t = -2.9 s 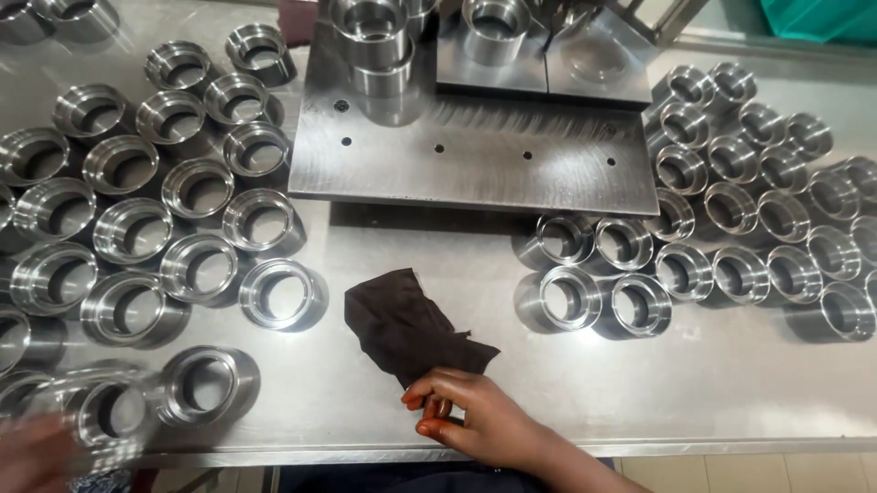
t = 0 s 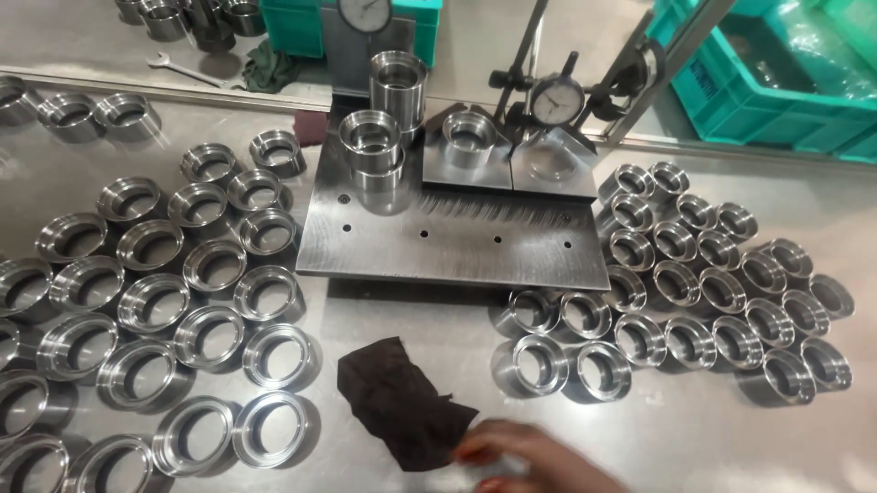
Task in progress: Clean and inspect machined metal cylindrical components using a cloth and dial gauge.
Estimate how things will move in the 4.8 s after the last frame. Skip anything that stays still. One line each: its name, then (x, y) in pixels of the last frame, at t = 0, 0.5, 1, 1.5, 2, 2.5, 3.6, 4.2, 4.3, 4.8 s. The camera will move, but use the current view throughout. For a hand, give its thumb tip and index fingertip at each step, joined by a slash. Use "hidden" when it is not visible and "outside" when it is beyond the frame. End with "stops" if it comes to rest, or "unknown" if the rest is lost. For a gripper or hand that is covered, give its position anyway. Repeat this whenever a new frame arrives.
bunch of machined steel rings: (703, 215) (703, 215) (703, 215) (665, 183) (664, 144) (609, 30) hidden hidden hidden hidden
bunch of machined steel rings: (641, 223) (641, 223) (641, 223) (641, 223) hidden hidden (642, 220) (661, 133) (643, 120) hidden
left hand: outside/(636, 442) (457, 312)/(489, 248) (450, 299)/(483, 236) (460, 298)/(484, 238) (456, 282)/(485, 230) (449, 268)/(478, 216) (458, 289)/(483, 220) (467, 273)/(480, 215) (467, 267)/(478, 212) (466, 286)/(473, 224)
right hand: (482, 491)/(461, 457) (723, 201)/(724, 184) (667, 243)/(661, 198) (666, 227)/(650, 202) (684, 175)/(684, 159) unknown

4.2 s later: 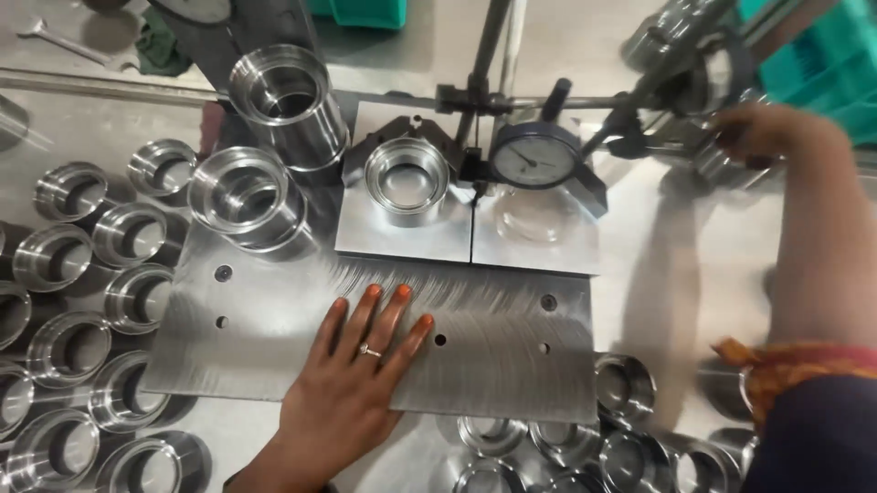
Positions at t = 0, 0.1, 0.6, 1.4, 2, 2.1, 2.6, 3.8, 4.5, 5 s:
bunch of machined steel rings: (733, 144) (709, 112) hidden hidden hidden hidden hidden hidden hidden hidden
bunch of machined steel rings: (841, 343) (841, 343) (841, 343) (836, 350) (875, 336) outside (705, 135) hidden hidden hidden
bunch of machined steel rings: hidden hidden hidden (768, 396) (768, 396) (768, 396) hidden (770, 383) (756, 210) (706, 131)
left hand: (403, 389)/(423, 314) (404, 380)/(420, 306) (406, 399)/(417, 318) (394, 391)/(422, 325) (392, 381)/(420, 313) (389, 373)/(420, 312) (389, 393)/(430, 319) (374, 393)/(403, 325) (383, 398)/(404, 313) (400, 387)/(412, 294)
right hand: (727, 157)/(710, 134) (726, 102)/(719, 89) (842, 195)/(830, 182) (853, 389)/(819, 316) (849, 361)/(839, 337) (861, 295)/(870, 274) (703, 123)/(701, 96) (787, 445)/(799, 378) (744, 239)/(736, 204) (682, 119)/(679, 97)

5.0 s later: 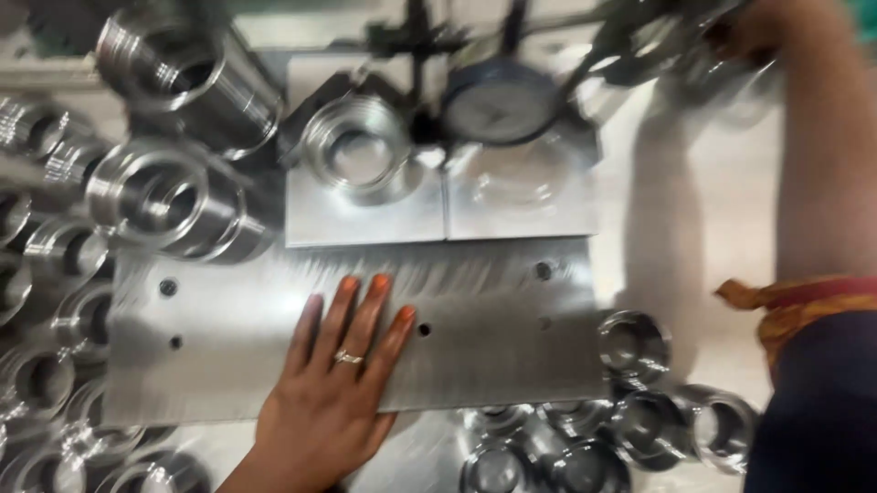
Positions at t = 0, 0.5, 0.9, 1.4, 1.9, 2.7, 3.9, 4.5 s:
bunch of machined steel rings: hidden hidden hidden hidden (680, 374) (671, 316) hidden hidden
left hand: (403, 401)/(406, 308) (398, 399)/(407, 309) (392, 406)/(406, 319) (391, 410)/(407, 335) (401, 417)/(408, 338) (410, 405)/(422, 321) (418, 404)/(431, 308) (400, 394)/(419, 308)
right hand: (694, 60)/(691, 33) (688, 16)/outside (842, 337)/(872, 309) (805, 429)/(826, 372) (706, 408)/(654, 356) (672, 354)/(619, 330) outside (652, 427)/(644, 379)

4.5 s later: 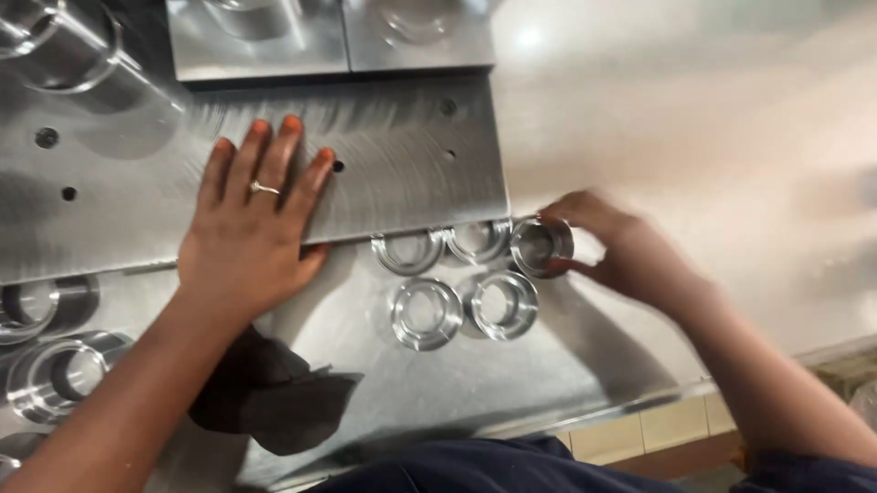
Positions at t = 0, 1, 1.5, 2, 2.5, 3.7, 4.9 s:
machined steel ring: (408, 251) (408, 251) (408, 251) (408, 251) (408, 251) outside hidden
bunch of machined steel rings: (486, 277) (583, 196) outside hidden hidden hidden hidden
left hand: (325, 250)/(328, 155) (303, 234)/(349, 135) (328, 222)/(363, 123) (349, 222)/(371, 123) (301, 196)/(370, 117) (351, 215)/(389, 102) (342, 200)/(366, 96)
right hand: (553, 262)/(542, 218) (581, 218)/(550, 205) outside outside unknown

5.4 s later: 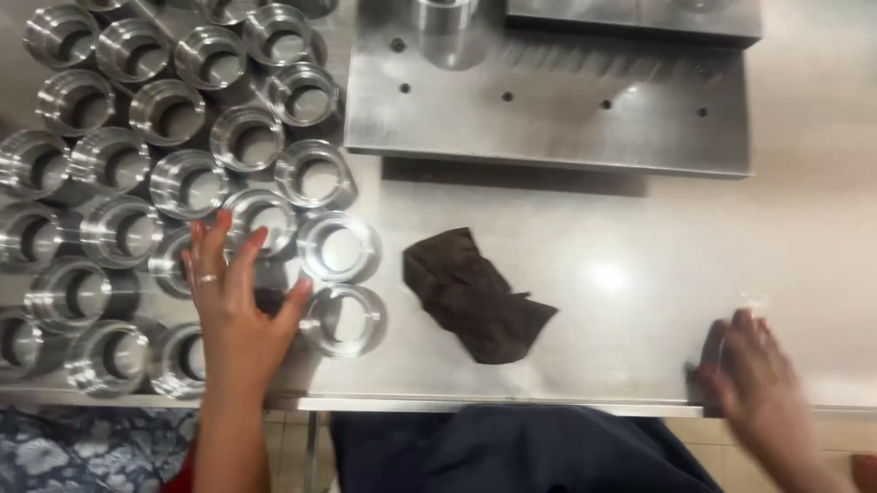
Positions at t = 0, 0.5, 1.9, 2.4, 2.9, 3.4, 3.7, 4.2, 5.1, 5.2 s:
dark brown cloth: (474, 297) (474, 297) (489, 259) (457, 280) (469, 284) (522, 356) (512, 336) (521, 251) (527, 241) (528, 234)
machined steel ring: (343, 320) (343, 320) (361, 302) (210, 313) (285, 319) (338, 298) stops
left hand: (327, 285)/(296, 231) (367, 282)/(312, 215) (375, 326)/(364, 320) (322, 282)/(320, 276) (376, 311)/(374, 299) (499, 336)/(510, 296) (498, 274)/(520, 276) (447, 200)/(420, 153) (456, 220)/(445, 215) (456, 224)/(444, 218)
right hand: (728, 361)/(737, 323) (691, 345)/(693, 307) (485, 192)/(481, 182) (489, 205)/(486, 197) (461, 228)/(463, 218) (522, 293)/(502, 270) (543, 324)/(532, 307) (623, 200)/(634, 172) (560, 304)/(580, 290) (562, 293)/(572, 278)

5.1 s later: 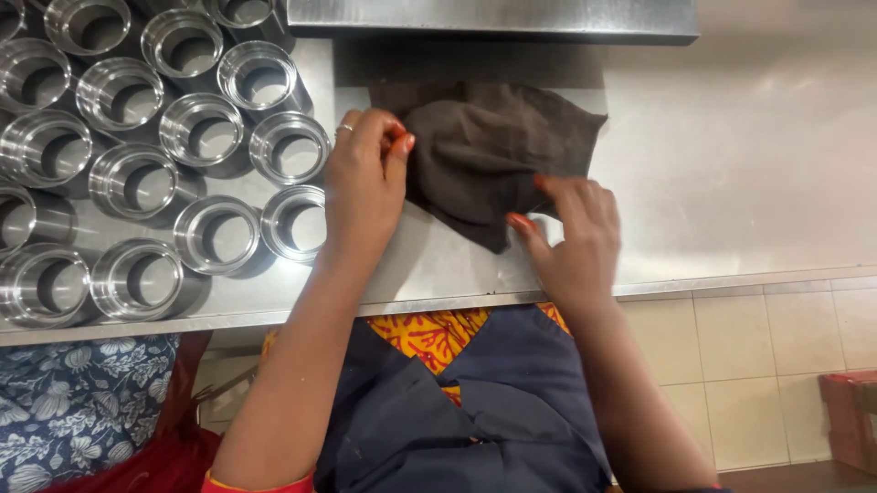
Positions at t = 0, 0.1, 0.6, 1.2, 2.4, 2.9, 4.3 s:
dark brown cloth: (482, 153) (484, 146) (450, 209) (426, 312) (458, 226) (513, 225) (495, 279)
machined steel ring: (300, 222) (300, 222) (300, 222) (300, 222) (489, 280) (493, 288) (430, 242)
left hand: (407, 135)/(394, 130) (407, 139)/(394, 133) (399, 125)/(413, 114) (469, 265)/(462, 263) (482, 322)/(488, 300) (495, 334)/(479, 315) (364, 227)/(419, 202)
right hand: (518, 217)/(536, 201) (520, 206)/(529, 190) (480, 193)/(497, 157) (473, 313)/(451, 266) (455, 252)/(455, 219) (453, 272)/(451, 244) (431, 328)/(480, 277)

